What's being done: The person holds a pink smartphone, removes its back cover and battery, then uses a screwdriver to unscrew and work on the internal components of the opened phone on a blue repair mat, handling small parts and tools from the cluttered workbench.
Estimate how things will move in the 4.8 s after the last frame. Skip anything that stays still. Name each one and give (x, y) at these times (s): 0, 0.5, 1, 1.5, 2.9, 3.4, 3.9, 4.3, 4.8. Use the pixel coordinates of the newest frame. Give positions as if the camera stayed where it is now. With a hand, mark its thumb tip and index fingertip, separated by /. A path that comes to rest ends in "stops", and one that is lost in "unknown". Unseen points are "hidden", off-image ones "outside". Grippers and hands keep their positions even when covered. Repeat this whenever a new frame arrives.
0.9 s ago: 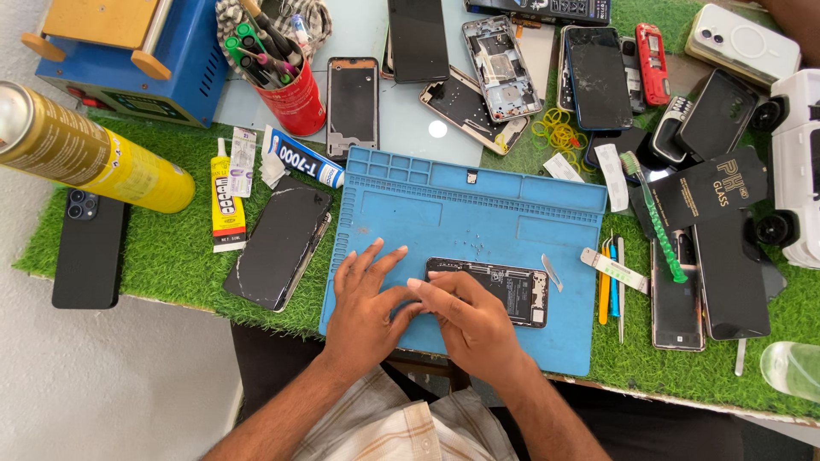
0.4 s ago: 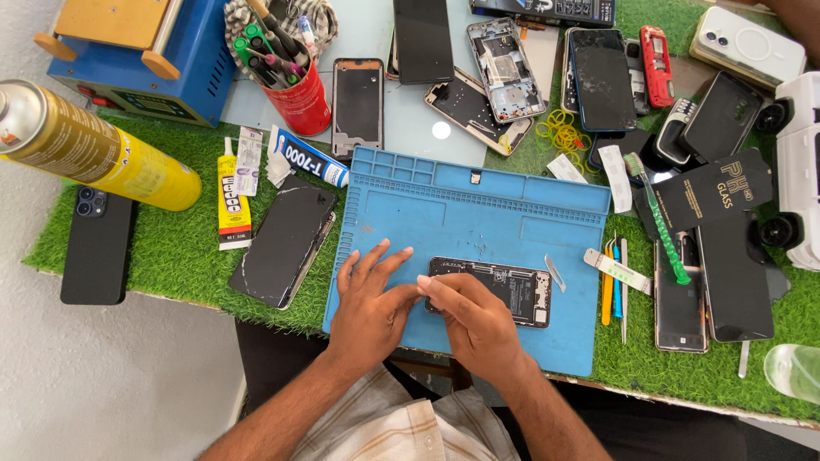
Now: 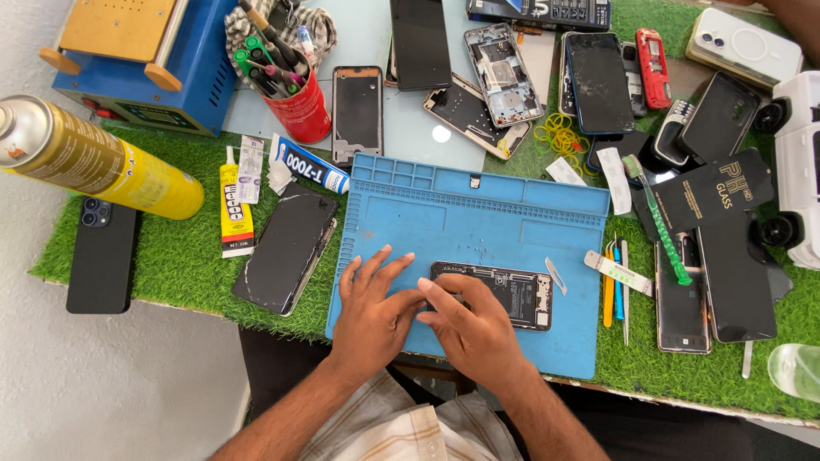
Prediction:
green precision screwdriver: hidden (449, 296) (493, 266) (539, 250) (521, 252) stops
left hand: (416, 306)/(422, 296) (421, 308)/(424, 286) (429, 309)/(428, 286) (450, 254)/(460, 244) (419, 309)/(409, 310) (407, 312)/(401, 317) (418, 312)/(420, 306) (419, 310)/(413, 308) (413, 325)/(409, 318)
right hand: (432, 313)/(426, 285) (436, 307)/(451, 266) (469, 281)/(524, 225) (508, 258)/(578, 218) (497, 261)/(557, 219) (497, 261)/(557, 218) (499, 259)/(557, 217) (497, 260)/(556, 218) (503, 252)/(531, 219)

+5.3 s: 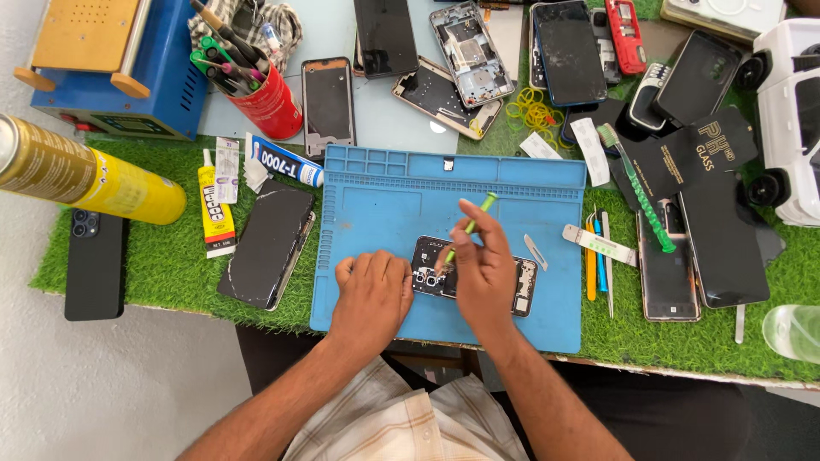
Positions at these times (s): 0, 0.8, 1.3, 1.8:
green precision screwdriver: (466, 230) (456, 226) (465, 254) hidden
left hand: (410, 284)/(405, 275) (393, 276)/(396, 272) (392, 269)/(390, 253) (417, 292)/(413, 260)
right hand: (460, 236)/(462, 207) (448, 226)/(457, 192) (449, 263)/(484, 223) (429, 279)/(435, 256)

